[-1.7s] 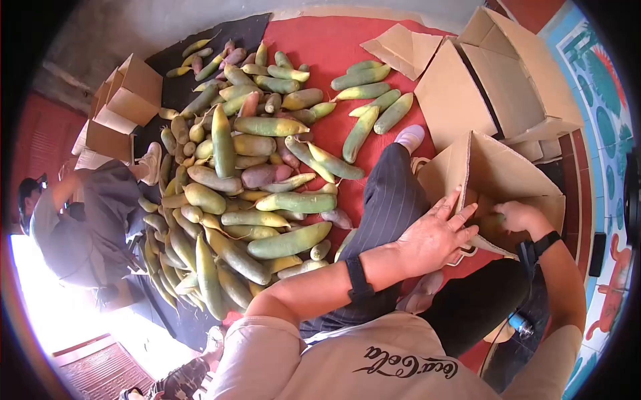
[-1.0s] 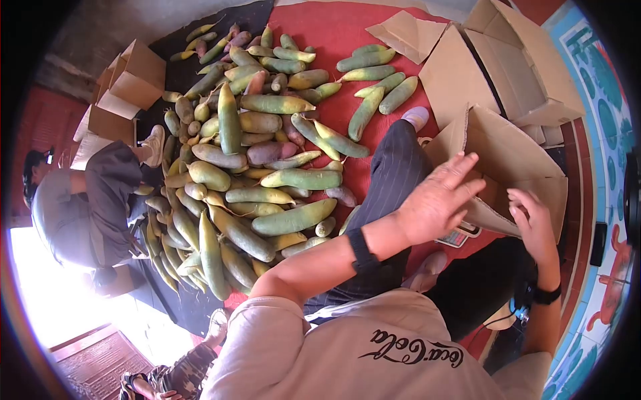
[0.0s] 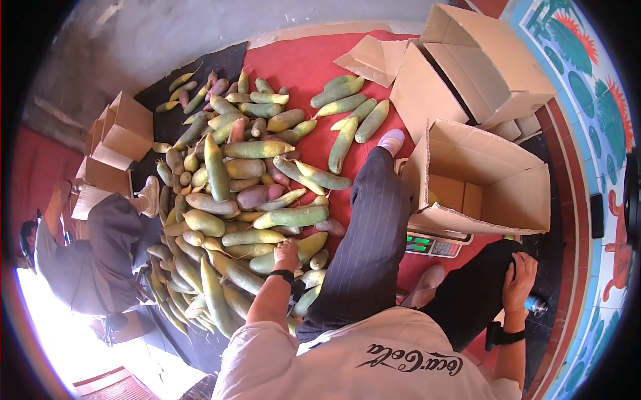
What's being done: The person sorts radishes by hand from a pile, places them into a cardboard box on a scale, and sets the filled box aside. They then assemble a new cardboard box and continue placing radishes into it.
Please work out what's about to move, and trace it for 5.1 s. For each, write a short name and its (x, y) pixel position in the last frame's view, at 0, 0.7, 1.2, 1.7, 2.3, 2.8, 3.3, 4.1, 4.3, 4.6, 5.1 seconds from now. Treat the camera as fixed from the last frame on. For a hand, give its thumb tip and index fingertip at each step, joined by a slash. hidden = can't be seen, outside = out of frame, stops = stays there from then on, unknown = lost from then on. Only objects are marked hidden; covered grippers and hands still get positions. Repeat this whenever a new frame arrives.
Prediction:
large green radish with yellow tip: (290, 254) (226, 225) (402, 248) (505, 227) (484, 201) (475, 195) stops
long tapered yellow-green radish: (214, 295) (214, 295) (214, 295) (214, 295) (214, 295) (214, 295) (214, 295) (210, 285) (210, 279) (210, 279) (220, 286)
left hand: (299, 268)/(289, 244) (227, 235)/(217, 217) (392, 253)/(400, 224) (457, 250)/(456, 199) (433, 251)/(446, 211) (435, 247)/(447, 209) (429, 246)/(451, 212) (225, 285)/(199, 275) (222, 286)/(199, 280) (225, 287)/(205, 282) (231, 292)/(208, 284)
right hand: (514, 266)/(516, 254) (506, 271)/(510, 258) (425, 321)/(450, 271) (524, 280)/(529, 244) (499, 209)/(503, 191) (508, 197)/(506, 192) (518, 231)/(520, 219) (520, 259)/(525, 247) stops

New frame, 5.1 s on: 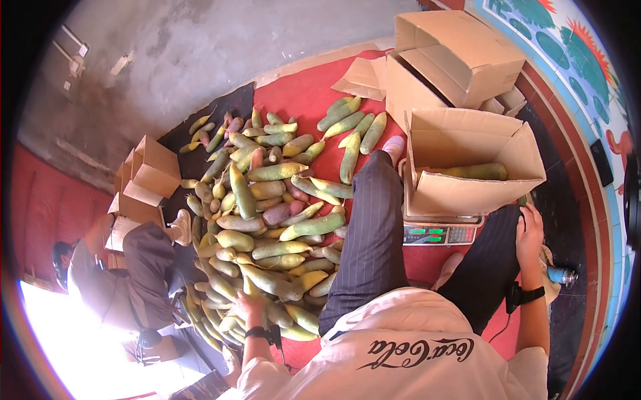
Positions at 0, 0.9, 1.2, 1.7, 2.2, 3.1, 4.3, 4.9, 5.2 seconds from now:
long tapered yellow-green radish: (251, 295) (331, 225) (415, 219) (508, 156) (458, 162) (447, 173) stops
slender pale green radish: (280, 249) (280, 249) (280, 249) (280, 249) (280, 249) (280, 249) hidden (294, 229) (282, 222)
left hand: (262, 300)/(240, 294) (273, 228)/(271, 198) (402, 211)/(399, 185) (428, 207)/(429, 167) (427, 207)/(426, 175) (348, 203)/(334, 182) (308, 227)/(300, 206) (314, 226)/(305, 215) (280, 212)/(270, 209)
right hand: (523, 219)/(525, 208) (456, 265)/(467, 219) (453, 268)/(466, 228) (536, 208)/(540, 162) (490, 177)/(482, 156) (520, 219)/(520, 207) (513, 214)/(512, 204) (514, 217)/(513, 207) (514, 217)/(514, 209)

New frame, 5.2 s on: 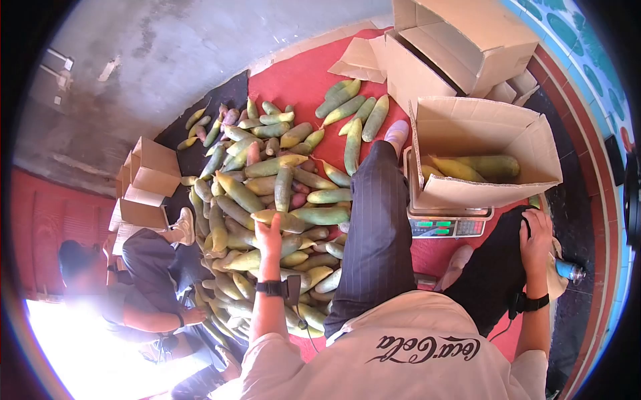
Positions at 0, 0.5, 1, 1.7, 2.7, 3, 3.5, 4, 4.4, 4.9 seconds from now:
slender pale green radish: (281, 221) (307, 204) (432, 236) (491, 162) (482, 167) stops
bright green radish: (320, 216) (320, 216) (320, 216) (320, 216) (320, 216) (313, 216) (304, 224) (280, 218) (299, 215) (426, 222)
left hand: (277, 214)/(267, 210) (242, 222)/(261, 202) (371, 228)/(399, 216) (370, 218)/(384, 211) (336, 224)/(330, 219) (339, 222)/(338, 209) (333, 227)/(332, 213) (274, 212)/(256, 206) (224, 240)/(235, 208) (380, 224)/(386, 195)
right hand: (527, 223)/(527, 214) (499, 250)/(507, 228) (473, 274)/(491, 238) (521, 166)/(523, 149) (535, 215)/(534, 208) (534, 214)/(535, 207) (535, 214)/(537, 207) (533, 215)/(536, 208) (498, 250)/(513, 220) (475, 280)/(490, 235)

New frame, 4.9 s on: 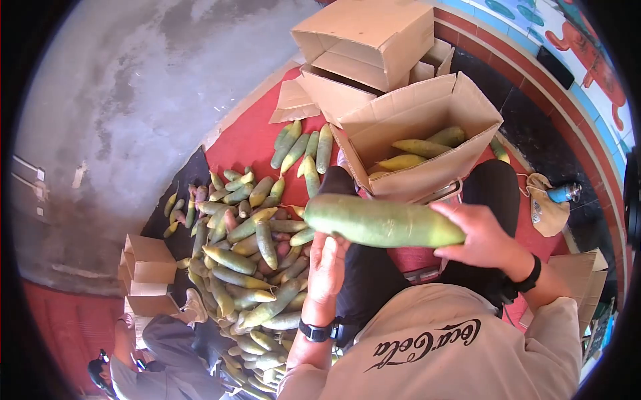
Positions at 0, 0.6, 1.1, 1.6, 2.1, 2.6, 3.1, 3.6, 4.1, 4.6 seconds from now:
bright green radish: (383, 222) (423, 133) (406, 135) stops
dusty green radish with yellow tip: (247, 293) (247, 293) (247, 293) (247, 293) (251, 295) (241, 298) (249, 275) (398, 258) (438, 136) (424, 142)
left hand: (329, 240)/(331, 214) (330, 222)/(335, 209) (327, 224)/(334, 212) (272, 263)/(266, 262) (273, 299)/(265, 292) (241, 306)/(238, 301) (245, 306)/(242, 291) (344, 294)/(361, 261) (330, 246)/(348, 230) (331, 241)/(348, 229)
right hand: (442, 252)/(435, 207) (457, 137)/(439, 112) (468, 132)/(463, 118) (493, 163)/(490, 154) (490, 164)/(487, 155) (490, 163)/(487, 156) (480, 176)/(475, 164) (440, 250)/(417, 221) (472, 160)/(467, 126) (463, 124)/(456, 114)

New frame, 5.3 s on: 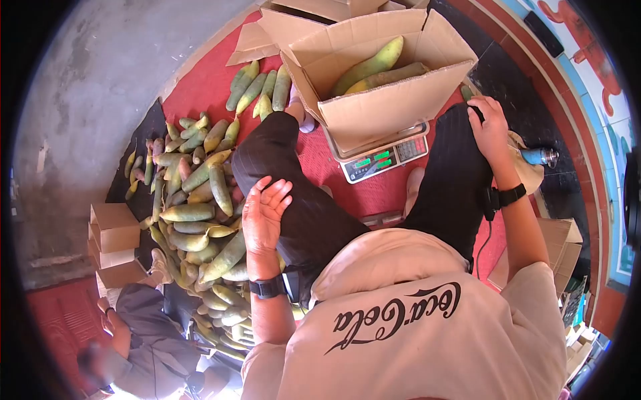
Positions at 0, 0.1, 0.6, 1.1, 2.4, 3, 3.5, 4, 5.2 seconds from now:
small brownish radish: hidden hidden hidden hidden (279, 226) (279, 226) (293, 225) (276, 221) (327, 89)
left hand: (253, 189)/(268, 178) (252, 193)/(267, 181) (272, 197)/(286, 183) (261, 236)/(278, 217) (269, 232)/(266, 231) (293, 232)/(279, 220) (299, 234)/(290, 225) (275, 225)/(274, 226) (289, 122)/(287, 115)

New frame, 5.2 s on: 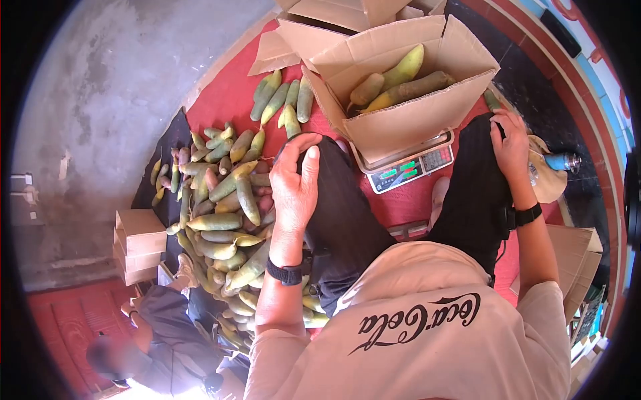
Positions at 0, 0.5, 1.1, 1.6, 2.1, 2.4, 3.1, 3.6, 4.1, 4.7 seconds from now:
left hand: (314, 146)/(312, 138) (290, 154)/(306, 150) (256, 163)/(284, 155) (233, 181)/(259, 170) (237, 184)/(258, 173) (291, 175)/(292, 168) (299, 179)/(296, 175) (295, 180)/(295, 176) (308, 182)/(304, 176) (268, 212)/(267, 208)
right hand: (496, 124)/(497, 118) (495, 124)/(496, 118) (495, 124)/(495, 118) (493, 123)/(493, 117) (490, 122)/(490, 116) (449, 156)/(446, 149) (386, 224)/(383, 221) (389, 187)/(391, 185) (450, 172)/(449, 168) (477, 163)/(468, 148)

